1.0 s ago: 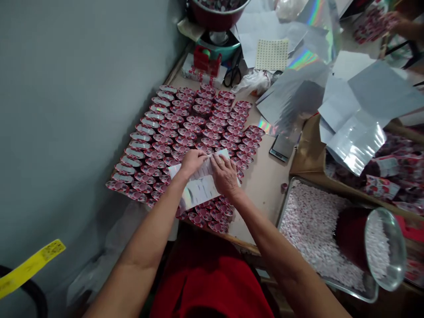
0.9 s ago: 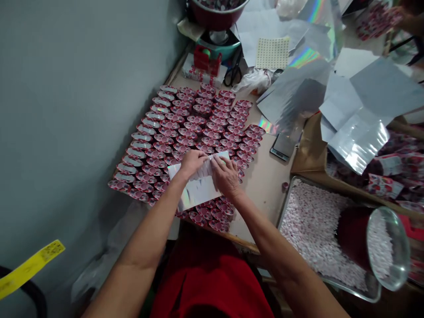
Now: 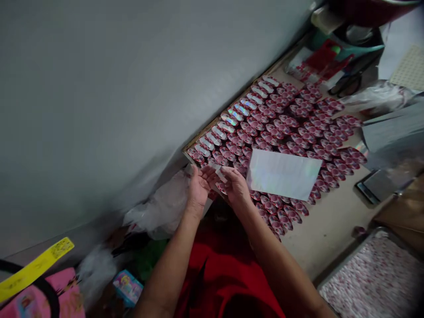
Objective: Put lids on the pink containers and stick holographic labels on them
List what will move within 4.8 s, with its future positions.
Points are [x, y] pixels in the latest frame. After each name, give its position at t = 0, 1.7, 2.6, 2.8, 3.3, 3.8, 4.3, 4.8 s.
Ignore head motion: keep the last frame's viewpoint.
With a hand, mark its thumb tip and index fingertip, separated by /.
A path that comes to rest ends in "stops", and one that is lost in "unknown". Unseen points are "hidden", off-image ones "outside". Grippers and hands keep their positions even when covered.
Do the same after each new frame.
holographic label strip: hidden [199, 184] [196, 176] [194, 178] [194, 177] [198, 176] [202, 179] [206, 172]
left hand: [196, 163]/[210, 168] [191, 157]/[192, 158] [190, 152]/[191, 152] [190, 152]/[191, 152] [190, 152]/[190, 149] [191, 151]/[189, 148] [201, 180]/[198, 181] [201, 167]/[200, 170]
right hand: [223, 168]/[226, 170] [201, 163]/[202, 165] [202, 158]/[202, 160] [201, 158]/[201, 160] [203, 159]/[202, 162] [204, 159]/[207, 163] [212, 158]/[217, 165] [211, 173]/[219, 176]

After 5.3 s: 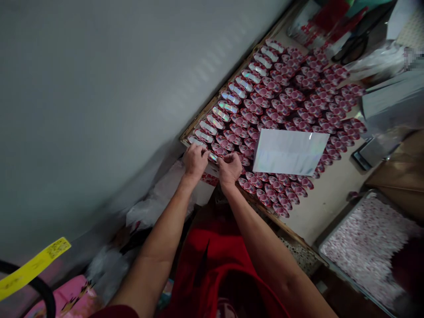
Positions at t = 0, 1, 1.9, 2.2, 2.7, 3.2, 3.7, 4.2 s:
holographic label sheet with white backing: [290, 152] [290, 152] [283, 161] [298, 161] [303, 161] stops
holographic label strip: hidden hidden hidden hidden [304, 175] [243, 175] [220, 151] [219, 151]
holographic label strip: hidden hidden hidden hidden [332, 198] [255, 189] [221, 163] hidden
left hand: [208, 152]/[207, 154] [229, 138]/[221, 139] [305, 139]/[300, 143] [321, 140]/[321, 141] [298, 167]/[287, 171] [239, 169]/[235, 171] [213, 144]/[212, 146] [212, 144]/[206, 138]
right hand: [220, 159]/[224, 160] [237, 159]/[240, 159] [323, 156]/[318, 150] [353, 177]/[347, 181] [330, 183]/[319, 186] [255, 176]/[252, 179] [228, 153]/[226, 156] [225, 154]/[232, 156]

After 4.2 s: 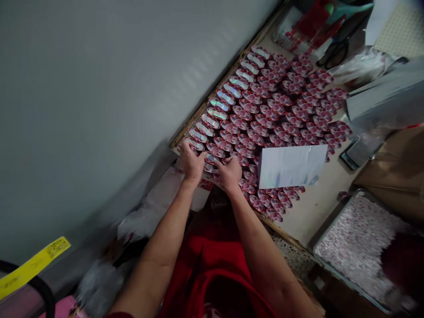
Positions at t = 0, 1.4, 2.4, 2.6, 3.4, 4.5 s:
holographic label sheet with white backing: [292, 167] [292, 167] [293, 166] [298, 167] [320, 196] [323, 179]
left hand: [204, 152]/[197, 146] [210, 146]/[209, 148] [268, 169]/[263, 161] [274, 171]/[268, 163] [305, 176]/[303, 173] [292, 151]/[280, 151]
right hand: [217, 161]/[224, 163] [223, 154]/[230, 149] [323, 169]/[328, 159] [326, 174]/[329, 160] [351, 187]/[349, 185] unknown

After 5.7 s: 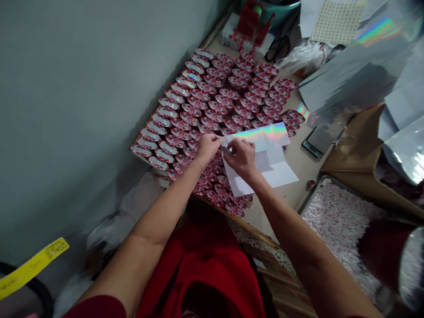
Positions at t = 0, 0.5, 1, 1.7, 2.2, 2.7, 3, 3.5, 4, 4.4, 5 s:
holographic label strip: hidden hidden [196, 178] [183, 172] [168, 174] [179, 173] [190, 161] [191, 162] [186, 161] stops
holographic label strip: hidden hidden [198, 189] [179, 186] hidden hidden hidden hidden hidden hidden [180, 169]
left hand: [225, 141]/[224, 142] [220, 140]/[217, 137] [181, 179]/[184, 180] [170, 172]/[168, 173] [150, 170]/[149, 170] [167, 168]/[166, 169] [179, 157]/[176, 159] [179, 157]/[176, 158] [173, 161]/[173, 165] [176, 178]/[176, 179] [175, 165]/[173, 166]
right hand: [228, 150]/[228, 149] [231, 169]/[237, 174] [194, 174]/[199, 175] [176, 177]/[186, 181] [161, 198]/[172, 175] [174, 175]/[181, 181] [192, 163]/[195, 168] [191, 162]/[196, 166] [184, 153]/[196, 165] [178, 156]/[190, 169] [189, 172]/[194, 171]

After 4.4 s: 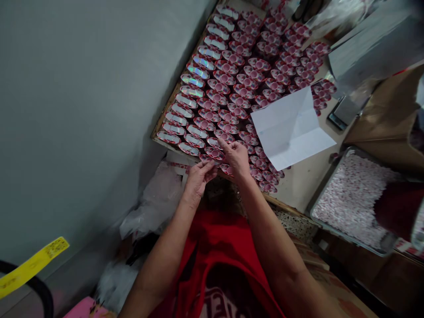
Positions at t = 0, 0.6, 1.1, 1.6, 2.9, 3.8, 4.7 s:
holographic label sheet with white backing: [292, 127] [292, 127] [292, 127] [292, 127] [300, 140] [301, 151] [309, 128]
left hand: [217, 161]/[213, 163] [207, 149]/[205, 150] [207, 148]/[206, 149] [206, 147]/[201, 146] [282, 126]/[271, 123] [291, 126]/[280, 126] [280, 129]/[269, 128]
right hand: [219, 137]/[229, 150] [222, 154]/[228, 153] [222, 155]/[227, 153] [222, 154]/[227, 152] [313, 126]/[312, 130] [297, 132]/[287, 129] [309, 166]/[304, 170]

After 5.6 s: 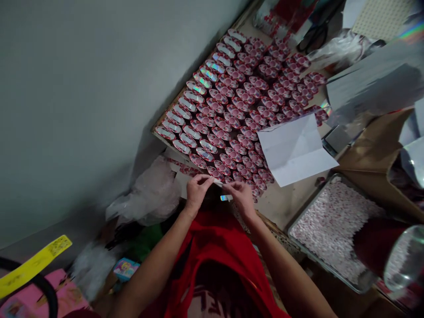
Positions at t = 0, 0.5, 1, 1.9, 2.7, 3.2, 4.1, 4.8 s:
holographic label sheet with white backing: [297, 148] [297, 148] [297, 148] [297, 148] [297, 148] [297, 148] [302, 152] [290, 167]
holographic label strip: [217, 183] [200, 166] [199, 163] stops
holographic label strip: [226, 198] [204, 178] [200, 175] [204, 175] [216, 176] [218, 173] [223, 171] [223, 171]
left hand: [214, 178]/[212, 179] [196, 160]/[194, 161] [194, 157]/[191, 158] [194, 172]/[198, 178] [211, 170]/[210, 171] [211, 169]/[209, 169] [281, 150]/[285, 145] [287, 150]/[287, 149]
right hand: [223, 184]/[225, 189] [207, 166]/[208, 172] [205, 164]/[206, 169] [205, 159]/[215, 168] [224, 177]/[230, 175] [224, 176]/[230, 173] [301, 139]/[301, 142] [290, 149]/[285, 140]

